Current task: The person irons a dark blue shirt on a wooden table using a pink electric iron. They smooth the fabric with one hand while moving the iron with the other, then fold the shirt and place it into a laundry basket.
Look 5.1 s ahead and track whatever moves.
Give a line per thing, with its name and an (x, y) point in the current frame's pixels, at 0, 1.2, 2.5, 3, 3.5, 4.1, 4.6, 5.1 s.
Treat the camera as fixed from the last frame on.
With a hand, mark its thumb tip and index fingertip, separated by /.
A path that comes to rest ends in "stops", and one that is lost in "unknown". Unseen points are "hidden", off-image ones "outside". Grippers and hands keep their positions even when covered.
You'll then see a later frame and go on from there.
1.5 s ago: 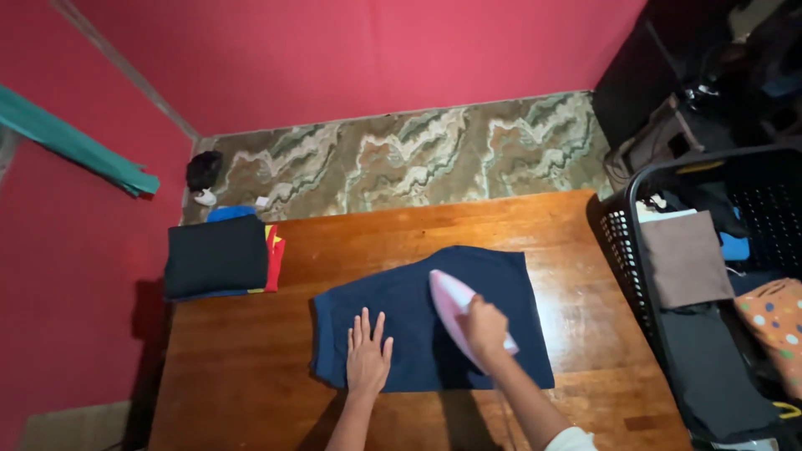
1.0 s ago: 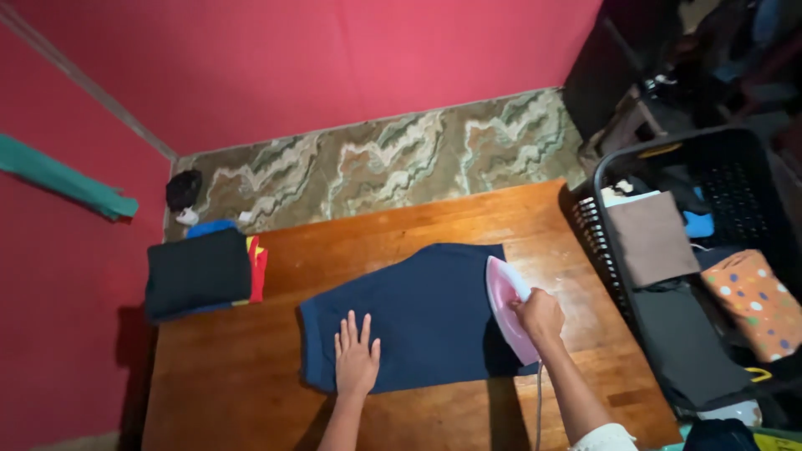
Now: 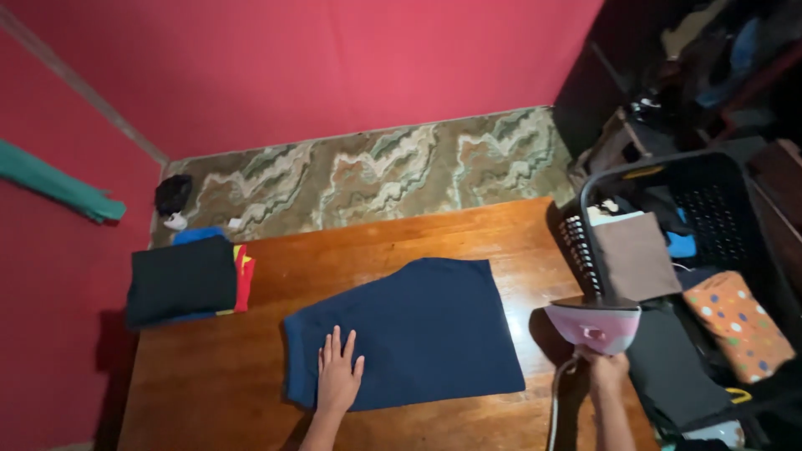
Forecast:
pink electric iron: (594, 326) (603, 328) (603, 328) (603, 328) (597, 329) (400, 380) (446, 379) (404, 391)
dark blue garment: (407, 338) (400, 300) (412, 359) (417, 343) stops
left hand: (359, 355)/(351, 332) (263, 353)/(280, 333) (319, 328)/(314, 310) (382, 347)/(381, 319) (402, 374)/(396, 344) (315, 372)/(304, 343) (329, 373)/(319, 347) (323, 373)/(321, 349)
right hand: (575, 349)/(594, 340) (544, 320)/(528, 305) (467, 292)/(470, 268) (502, 349)/(513, 331) (586, 334)/(610, 333) (402, 363)/(422, 342) (447, 381)/(458, 358) (403, 397)/(413, 371)

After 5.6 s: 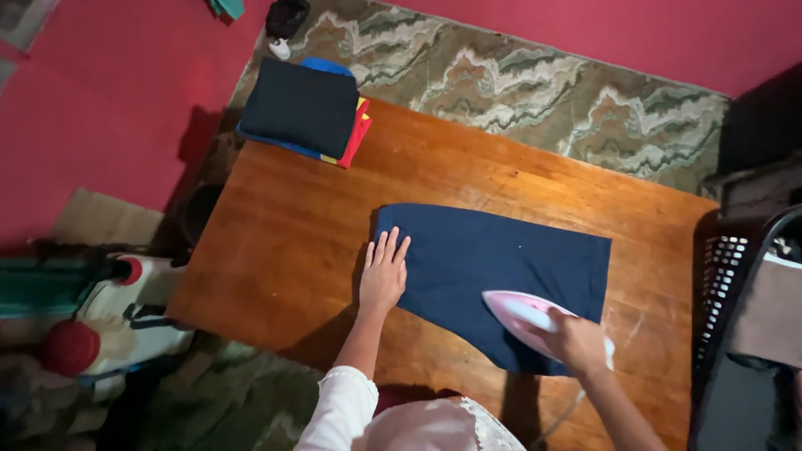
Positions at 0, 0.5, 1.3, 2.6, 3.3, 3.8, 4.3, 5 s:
pink electric iron: (539, 324) (468, 287) (561, 284) (477, 235) (553, 298) (581, 305) (561, 281) (596, 267)
left hand: (402, 262)/(409, 237) (400, 265)/(407, 235) (441, 256)/(446, 228) (426, 238)/(430, 200) (508, 267)/(520, 244) (498, 269)/(510, 245) stops
right hand: (528, 330)/(545, 312) (455, 299)/(470, 277) (554, 287)/(568, 269) (454, 225)/(469, 233) (533, 279)/(540, 291) (567, 293)/(571, 308) (534, 272)/(547, 282) (586, 254)/(590, 271)

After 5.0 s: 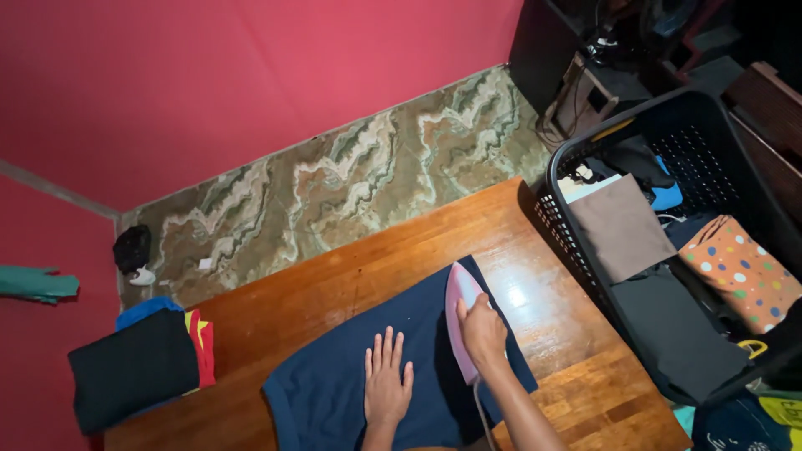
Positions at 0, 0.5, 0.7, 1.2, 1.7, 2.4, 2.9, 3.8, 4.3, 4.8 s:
pink electric iron: (466, 319) (461, 315) (487, 316) (495, 325) (495, 328) (453, 320) (492, 307) (497, 334) stops
left hand: (408, 363)/(400, 334) (429, 326)/(426, 299) (434, 323)/(431, 296) (474, 262)/(467, 259) (474, 255)/(479, 253) (421, 324)/(409, 297) (429, 328)/(416, 300) (422, 310)/(422, 308) (392, 293)/(396, 297) (305, 334)/(292, 303)
right hand: (462, 303)/(479, 310) (453, 301)/(475, 300) (480, 305)/(498, 313) (487, 316)/(506, 326) (487, 322)/(506, 330) (440, 306)/(459, 304) (491, 291)/(510, 298) (491, 315)/(510, 323) stops

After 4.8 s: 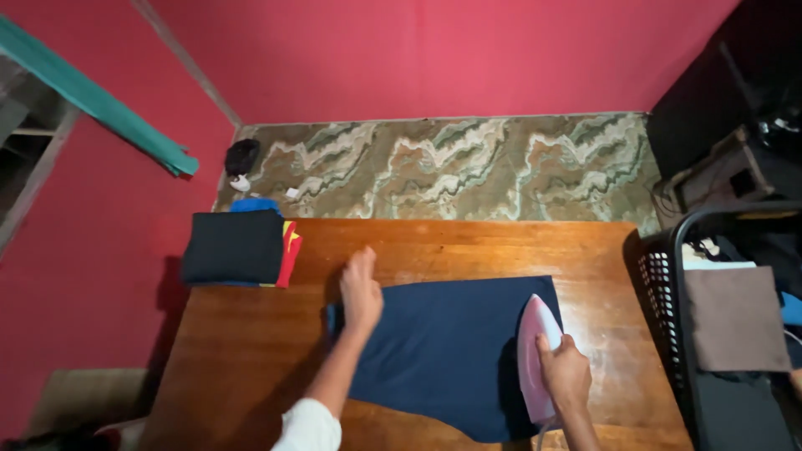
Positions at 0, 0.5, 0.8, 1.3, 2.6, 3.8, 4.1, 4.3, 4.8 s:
pink electric iron: (540, 356) (425, 355) (379, 338) (429, 338) (552, 350) (568, 349) (568, 351) (567, 350) (551, 341)
left hand: (368, 283)/(369, 252) (353, 331)/(347, 310) (349, 337)/(341, 310) (384, 322)/(388, 302) (437, 334)/(435, 305) (562, 292)/(555, 283) (554, 283)/(559, 281) (556, 279)/(563, 283) (507, 321)/(508, 291)
right hand: (541, 336)/(558, 349) (421, 347)/(442, 349) (362, 340)/(381, 337) (422, 326)/(440, 331) (558, 328)/(575, 346) (567, 340)/(582, 358) (562, 340)/(579, 356) (560, 338)/(578, 354) (542, 324)/(560, 339)

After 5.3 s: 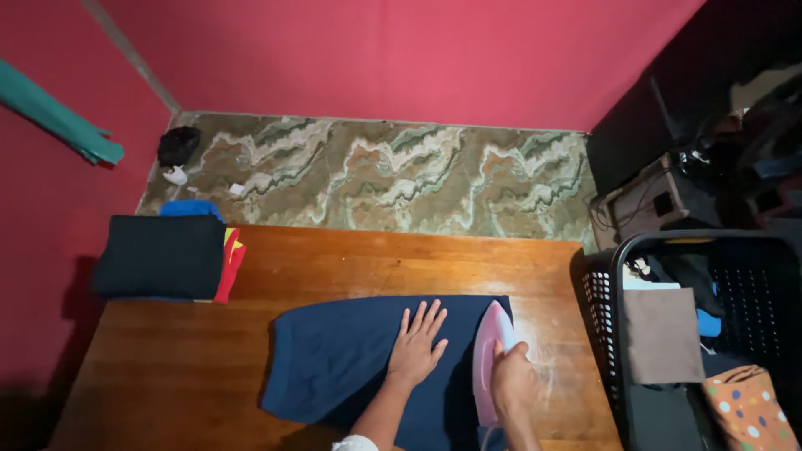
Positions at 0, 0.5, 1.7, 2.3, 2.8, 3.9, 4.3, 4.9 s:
pink electric iron: (494, 358) (457, 382) (412, 413) (393, 414) (381, 411) (503, 392) (500, 371) (500, 371)
left hand: (445, 343)/(444, 311) (408, 397)/(404, 360) (314, 411)/(305, 381) (306, 417)/(289, 382) (303, 417)/(288, 379) (325, 401)/(319, 364) (420, 361)/(426, 332) (507, 308)/(497, 300)
right hand: (496, 340)/(513, 357) (449, 366)/(473, 368) (405, 418)/(418, 396) (385, 422)/(396, 397) (374, 421)/(383, 401) (494, 381)/(516, 380) (498, 348)/(506, 368) (497, 355)/(514, 359)

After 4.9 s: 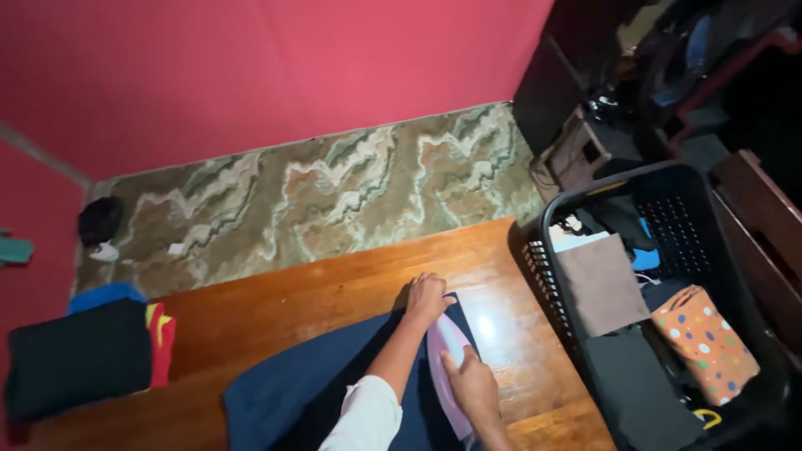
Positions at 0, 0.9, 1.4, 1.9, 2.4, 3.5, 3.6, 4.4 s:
pink electric iron: (452, 368) (465, 347) (427, 372) (370, 383) (315, 406) (330, 379) (334, 375) (399, 349)
left hand: (454, 300)/(443, 295) (417, 348)/(413, 320) (369, 380)/(361, 347) (342, 396)/(329, 356) (249, 411)/(232, 387) (269, 395)/(253, 369) (298, 379)/(290, 353) (342, 376)/(325, 346)
right hand: (444, 354)/(465, 352) (464, 329)/(482, 337) (423, 348)/(443, 359) (360, 364)/(382, 366) (304, 389)/(331, 387) (319, 367)/(343, 364) (324, 362)/(347, 359) (393, 332)/(414, 336)

